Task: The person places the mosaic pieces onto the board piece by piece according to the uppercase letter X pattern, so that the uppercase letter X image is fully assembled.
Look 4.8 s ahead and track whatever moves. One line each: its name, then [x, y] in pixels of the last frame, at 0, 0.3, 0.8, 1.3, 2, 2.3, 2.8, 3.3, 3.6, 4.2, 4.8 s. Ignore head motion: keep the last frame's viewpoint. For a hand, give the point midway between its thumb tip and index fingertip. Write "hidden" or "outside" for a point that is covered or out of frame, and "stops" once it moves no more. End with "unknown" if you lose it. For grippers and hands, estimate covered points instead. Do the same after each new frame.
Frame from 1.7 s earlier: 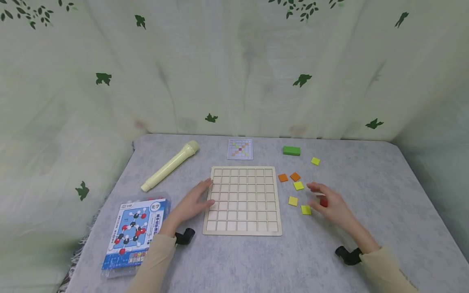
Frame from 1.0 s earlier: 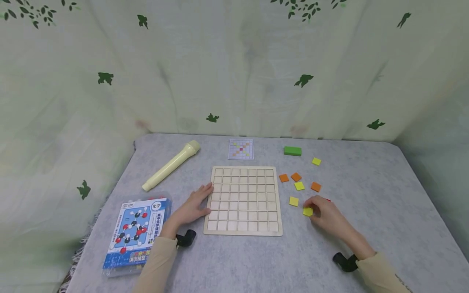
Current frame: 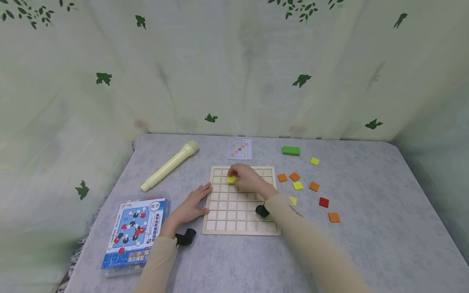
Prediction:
orange square tile: [282, 177] [282, 177] [282, 177] [283, 177] [271, 177] [260, 178] stops
yellow square tile: [298, 186] [298, 186] [298, 186] hidden hidden hidden hidden [297, 186] [297, 186] [256, 186] [233, 187]
right hand: [225, 180] [220, 178] [226, 175] [276, 178] [262, 178] [252, 180] [257, 178] [290, 184] [291, 188] [249, 187] [226, 187]

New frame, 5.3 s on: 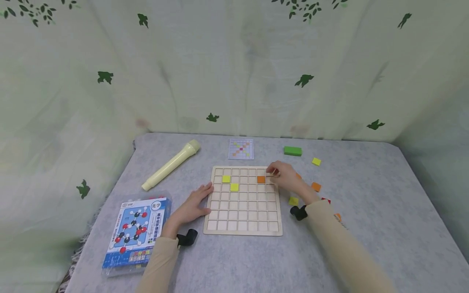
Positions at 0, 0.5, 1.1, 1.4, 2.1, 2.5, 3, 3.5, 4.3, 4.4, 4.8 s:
orange square tile: [298, 176] [295, 176] [255, 187] stops
red square tile: [327, 200] [327, 200] [327, 200] [327, 200] [325, 203] [322, 200] [262, 195] [243, 195] stops
orange square tile: [316, 187] [316, 187] [316, 187] [316, 187] [316, 187] [316, 187] [316, 187] [316, 187] [316, 187] [316, 187] [301, 186]
right hand: [262, 176] [286, 178] [247, 188] [246, 187] [313, 199] [313, 201] [255, 197] [236, 197] [305, 187] [307, 188] [292, 187]

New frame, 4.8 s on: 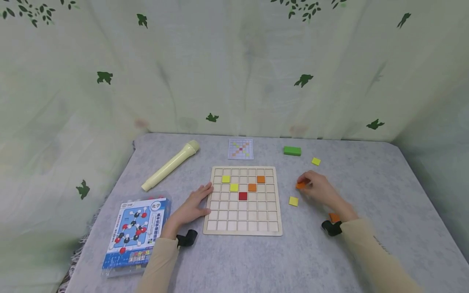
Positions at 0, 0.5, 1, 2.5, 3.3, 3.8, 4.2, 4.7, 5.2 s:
orange square tile: [300, 186] [242, 202] [233, 205] stops
yellow square tile: [294, 201] [294, 201] [294, 201] [252, 205] stops
orange square tile: [335, 218] [335, 218] [335, 218] [335, 218] [335, 218] [324, 212] [273, 206] [226, 214] [223, 215]
right hand: [292, 187] [234, 203] [226, 205] [245, 206] [320, 211] [317, 212] [267, 206] [221, 213] [223, 209]

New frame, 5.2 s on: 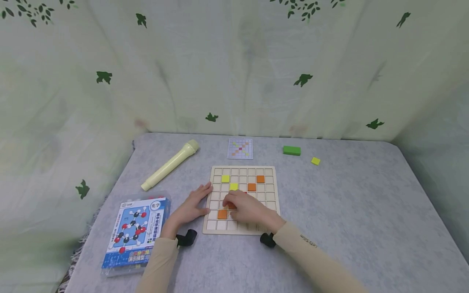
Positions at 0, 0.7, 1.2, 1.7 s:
yellow square tile: [316, 161] [316, 162] [315, 163] [272, 195]
right hand: [223, 209] [307, 164] [308, 164] [266, 196]

